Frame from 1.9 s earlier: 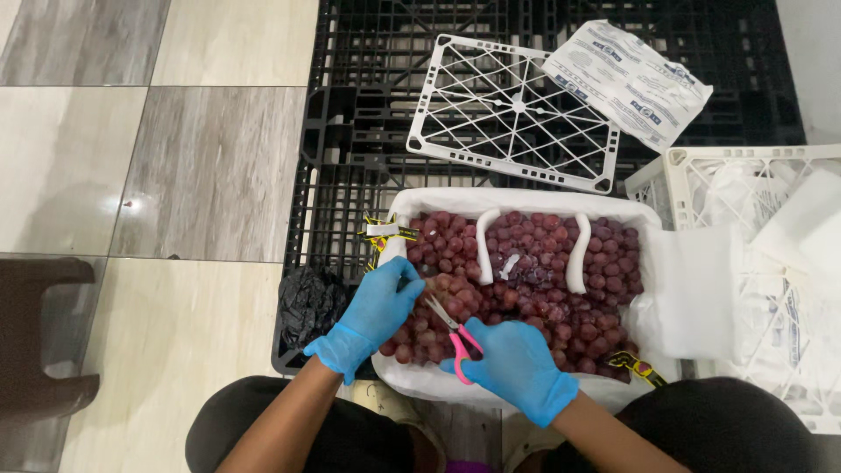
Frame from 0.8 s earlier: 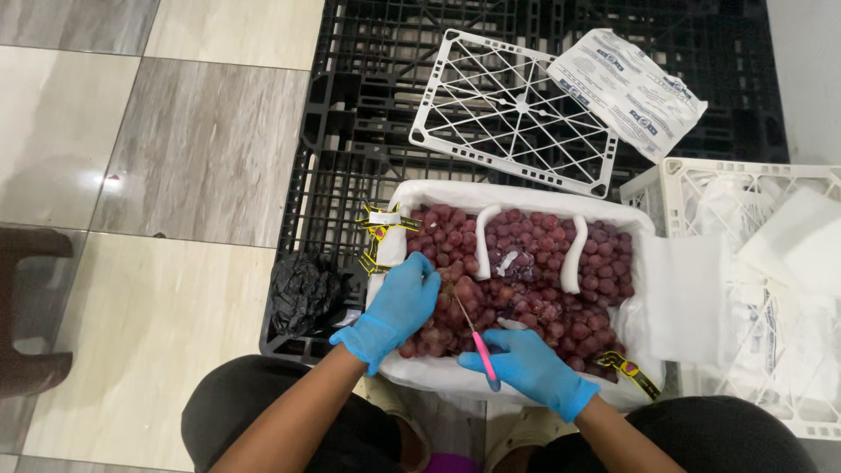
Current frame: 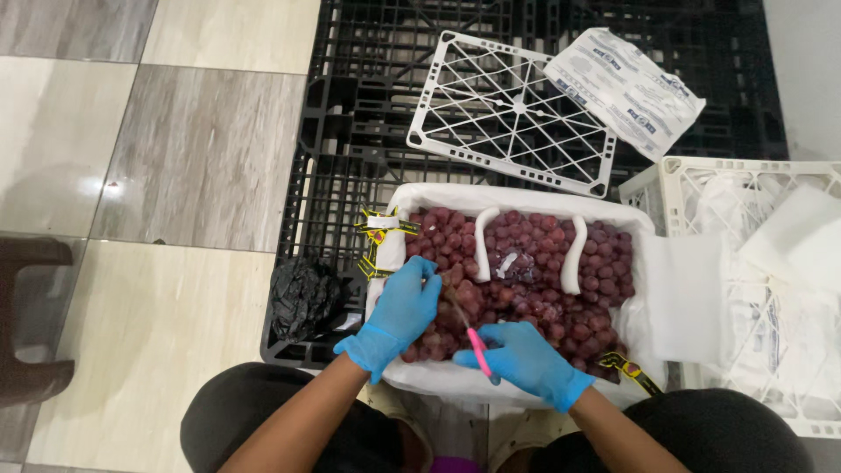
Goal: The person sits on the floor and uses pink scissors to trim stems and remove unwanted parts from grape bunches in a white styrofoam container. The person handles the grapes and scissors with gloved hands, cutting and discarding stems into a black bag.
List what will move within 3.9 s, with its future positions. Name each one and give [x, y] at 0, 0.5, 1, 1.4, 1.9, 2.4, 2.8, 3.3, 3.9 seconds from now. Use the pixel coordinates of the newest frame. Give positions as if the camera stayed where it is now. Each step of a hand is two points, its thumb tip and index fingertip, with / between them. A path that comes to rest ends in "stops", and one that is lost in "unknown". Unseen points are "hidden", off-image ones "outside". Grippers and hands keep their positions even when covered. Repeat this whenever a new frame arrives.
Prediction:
pink-handled scissors: [473, 336] [476, 322] [482, 327] [479, 327] [480, 313] [483, 318] [478, 317] [481, 330] [471, 322]
left hand: [437, 276]/[430, 273] [440, 281]/[436, 276] [434, 275]/[431, 272] [437, 279]/[433, 274] [439, 299]/[443, 280] [442, 312]/[429, 309] [443, 320]/[429, 314] [438, 311]/[426, 307] [433, 327]/[421, 322]
right hand: [462, 360]/[487, 365] [464, 345]/[492, 345] [469, 346]/[475, 350] [467, 339]/[478, 356] [467, 333]/[483, 335] [471, 339]/[491, 340] [466, 339]/[487, 343] [473, 344]/[481, 356] [465, 324]/[464, 345]

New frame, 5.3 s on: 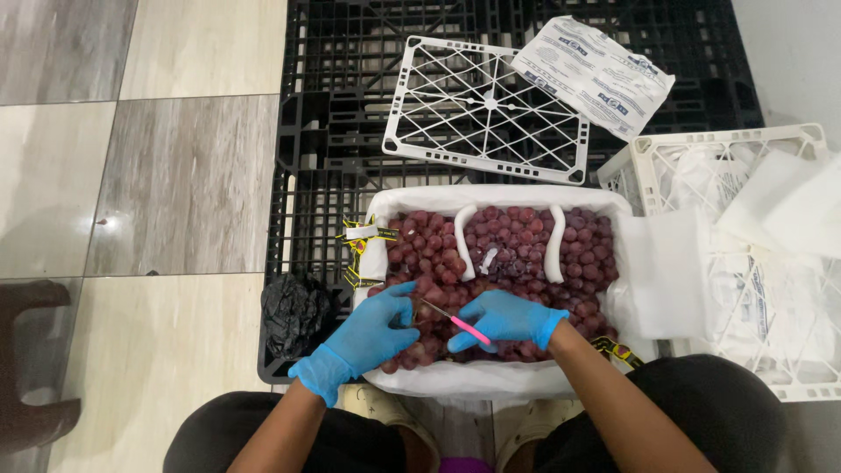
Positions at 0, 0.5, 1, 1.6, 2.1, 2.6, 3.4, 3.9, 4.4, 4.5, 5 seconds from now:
pink-handled scissors: [457, 322] [455, 320] [455, 316] [451, 316] [460, 326] [444, 324] [448, 320] [453, 300] [476, 285] [484, 285] [463, 328]
left hand: [413, 336]/[396, 331] [413, 336]/[397, 332] [413, 332]/[396, 329] [414, 337]/[396, 333] [407, 309]/[397, 319] [410, 313]/[401, 320] [404, 305]/[397, 310] [403, 305]/[398, 313] [397, 315]/[385, 311] [397, 309]/[387, 305] [401, 302]/[390, 301]
right hand: [452, 348]/[477, 345] [449, 341]/[460, 344] [448, 341]/[469, 341] [442, 336]/[460, 340] [455, 359]/[477, 322] [442, 348]/[464, 326] [451, 314]/[445, 347] [446, 309]/[446, 325] [466, 296]/[462, 310] [475, 300]/[469, 313] [452, 354]/[475, 353]

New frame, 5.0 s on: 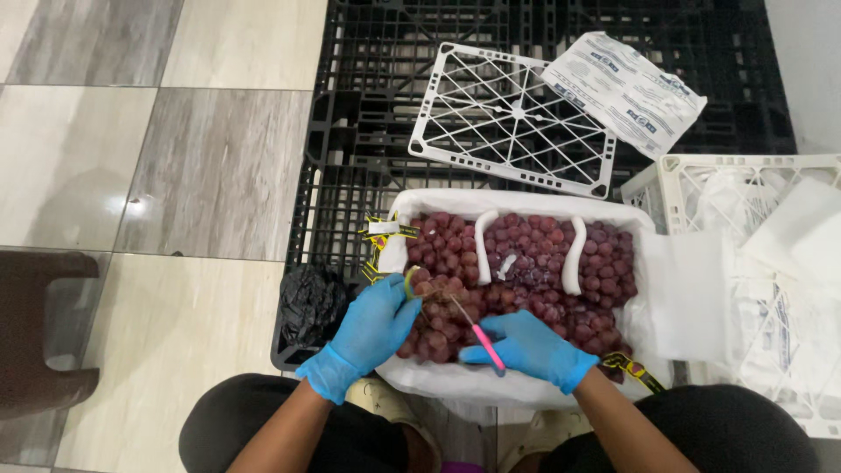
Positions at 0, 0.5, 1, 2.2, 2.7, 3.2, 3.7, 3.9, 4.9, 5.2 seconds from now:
pink-handled scissors: [478, 332] [466, 358] [466, 351] [464, 333] [453, 337] [459, 326] [456, 351] [451, 356] [426, 359] [447, 360]
left hand: [419, 301]/[408, 300] [421, 287]/[411, 299] [424, 287]/[416, 298] [417, 284]/[412, 300] [420, 286]/[416, 300] [422, 285]/[419, 299] [409, 299]/[420, 302] [396, 326]/[404, 314] [391, 348]/[388, 337] [381, 341]/[386, 324]
right hand: [465, 357]/[488, 359] [458, 396]/[489, 370] [454, 379]/[471, 381] [453, 339]/[459, 359] [461, 327]/[448, 364] [449, 335]/[452, 357] [450, 377]/[457, 380] [444, 383]/[454, 387] [415, 385]/[427, 384] [437, 393]/[462, 379]

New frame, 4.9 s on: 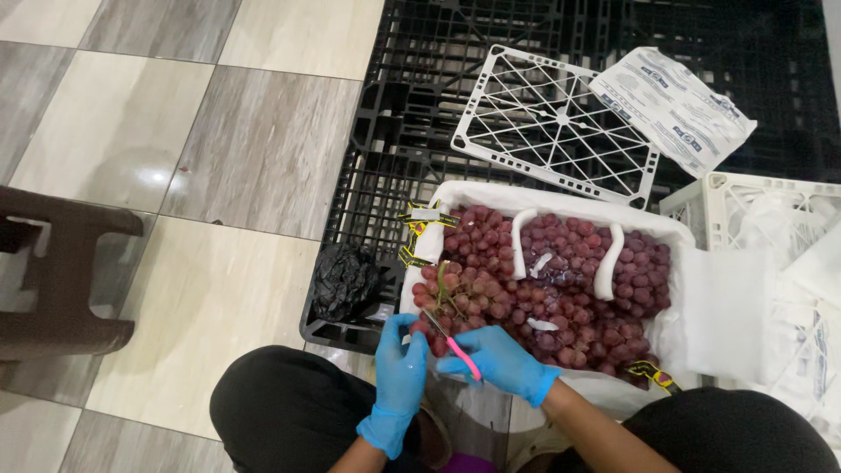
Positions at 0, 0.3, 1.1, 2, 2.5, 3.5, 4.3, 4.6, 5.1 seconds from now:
pink-handled scissors: [453, 346] [473, 350] [478, 357] [481, 358] [500, 356] [484, 337] [497, 318] [498, 336] [580, 302]
left hand: [419, 332]/[417, 322] [408, 325]/[414, 310] [430, 334]/[437, 305] [443, 330]/[440, 310] [453, 325]/[445, 296] [455, 323]/[453, 292] [471, 301]/[462, 277] [465, 282]/[461, 277] [412, 394]/[407, 396]
right hand: [441, 369]/[452, 371] [462, 380]/[486, 370] [471, 385]/[485, 387] [473, 386]/[489, 389] [490, 367]/[493, 383] [469, 348]/[473, 358] [481, 329]/[490, 340] [492, 343]/[488, 355] [549, 311]/[545, 295]

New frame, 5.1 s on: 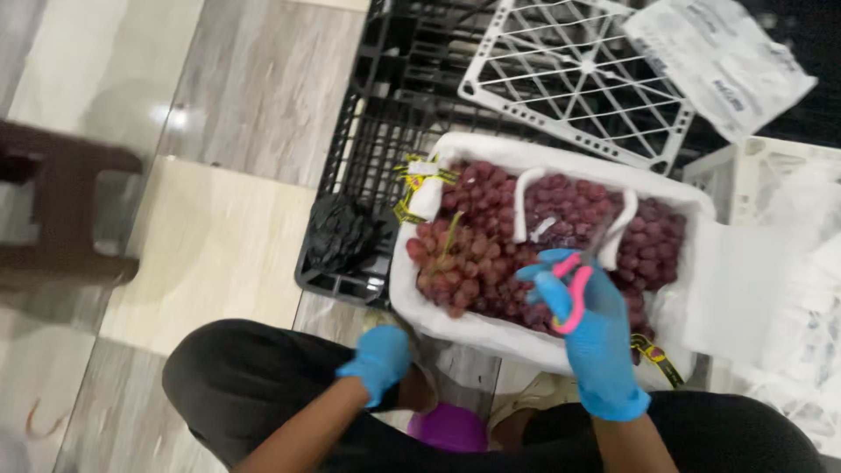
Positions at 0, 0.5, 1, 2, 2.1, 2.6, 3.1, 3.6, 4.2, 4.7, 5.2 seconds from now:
pink-handled scissors: [578, 272] [592, 263] [648, 256] [653, 251] [656, 252] [605, 251] [495, 302] [496, 284] [505, 268] [526, 273] [507, 280]
red grape bunch with green stem: [456, 263] [456, 263] [456, 263] [482, 257] [498, 248] [502, 211] [476, 215] [480, 216] [480, 219] [492, 225] [488, 220]
left hand: [405, 347]/[400, 348] [461, 306]/[461, 277] [474, 381]/[475, 376] [470, 242]/[463, 244] [481, 231]/[482, 232] [474, 191]/[483, 195] [449, 196]/[460, 198] [461, 198]/[468, 201] [474, 206]/[478, 215] [483, 227]/[474, 214] [465, 224]/[472, 213]
right hand: [544, 280]/[543, 262] [552, 277]/[560, 251] [603, 264]/[614, 237] [613, 257]/[626, 248] [620, 256]/[623, 245] [581, 248]/[598, 234] [482, 322]/[476, 318] [481, 299]/[474, 303] [501, 271]/[480, 288] [521, 279]/[503, 293] [495, 287]/[484, 300]

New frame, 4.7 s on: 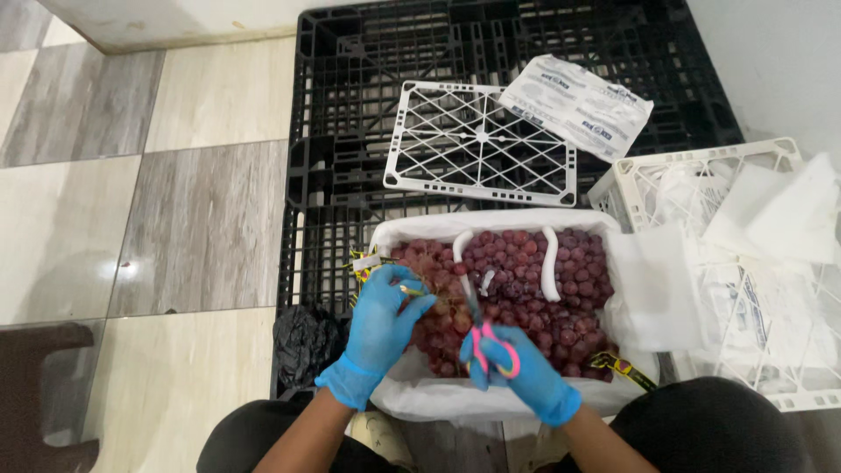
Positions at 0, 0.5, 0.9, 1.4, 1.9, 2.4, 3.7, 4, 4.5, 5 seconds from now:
pink-handled scissors: [482, 330] [469, 341] [472, 330] [471, 353] [459, 336] [456, 347] [463, 360] [467, 345] [467, 347] [460, 354]
left hand: [430, 301]/[419, 292] [414, 302]/[417, 291] [417, 306]/[428, 301] [405, 294]/[412, 290] [410, 297]/[417, 293] [406, 291]/[412, 288] [432, 297]/[428, 290] [433, 300]/[430, 297] [435, 304]/[434, 301] [416, 297]/[420, 292]
right hand: [479, 337]/[469, 355] [460, 352]/[455, 367] [456, 348]/[463, 355] [466, 367]/[460, 372] [467, 343]/[447, 364] [478, 355]/[446, 383] [448, 384]/[469, 392] [451, 359]/[465, 378] [448, 364]/[469, 378] [449, 365]/[453, 389]

